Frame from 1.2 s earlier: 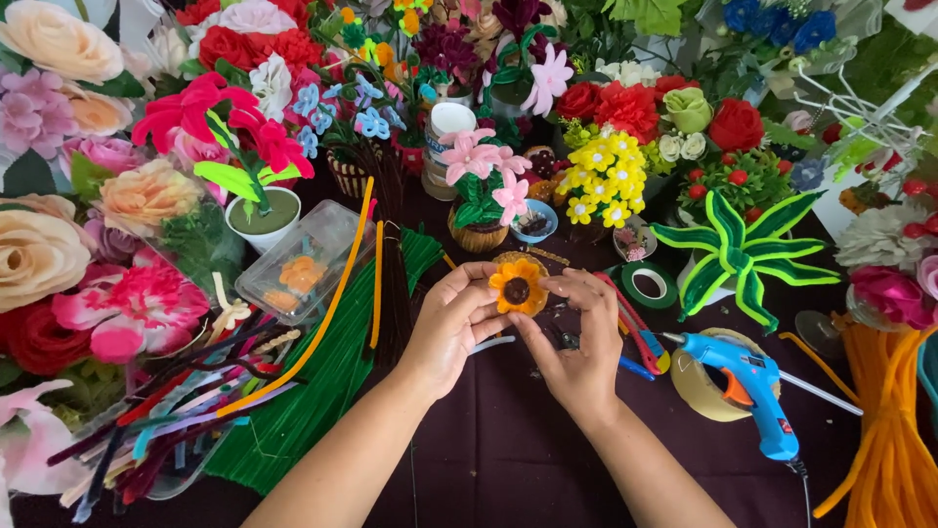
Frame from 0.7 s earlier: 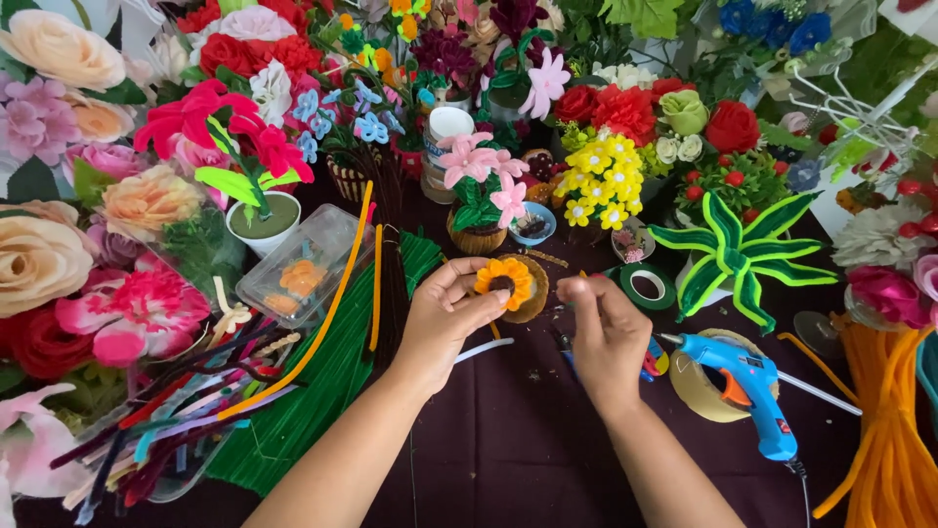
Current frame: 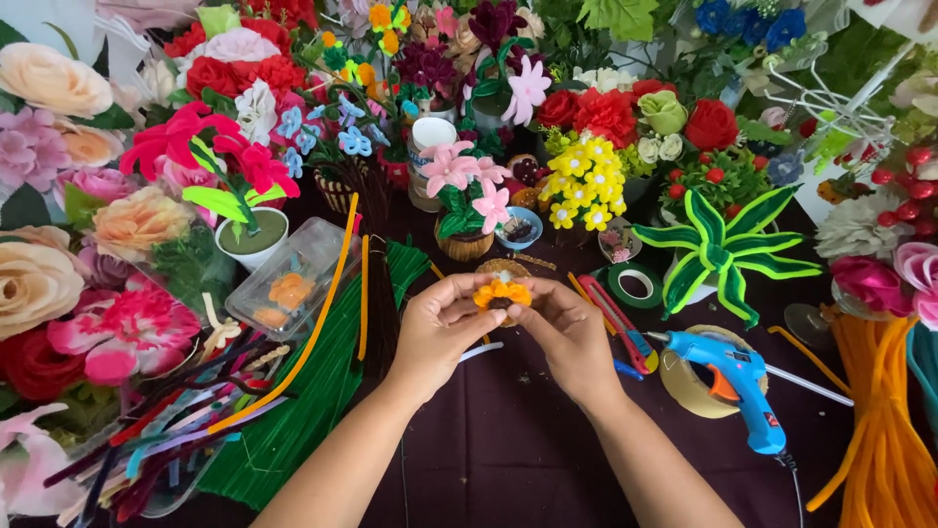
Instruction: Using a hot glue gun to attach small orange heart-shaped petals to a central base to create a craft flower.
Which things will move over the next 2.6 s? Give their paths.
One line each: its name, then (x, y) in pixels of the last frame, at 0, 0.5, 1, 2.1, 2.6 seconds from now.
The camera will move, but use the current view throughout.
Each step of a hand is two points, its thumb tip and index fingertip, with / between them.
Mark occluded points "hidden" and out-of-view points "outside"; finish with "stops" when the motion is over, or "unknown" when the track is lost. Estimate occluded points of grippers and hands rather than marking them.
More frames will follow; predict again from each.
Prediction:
orange pipe-cleaner flower with dark center: (503, 295) (489, 288) (468, 268) (505, 304) (509, 294)
left hand: (511, 318)/(495, 270) (486, 292)/(476, 253) (466, 277)/(448, 238) (506, 306)/(504, 287) (505, 313)/(505, 275)
right hand: (505, 308)/(510, 278) (532, 294)/(524, 276) (649, 269)/(619, 276) (505, 310)/(509, 284) (520, 306)/(518, 281)

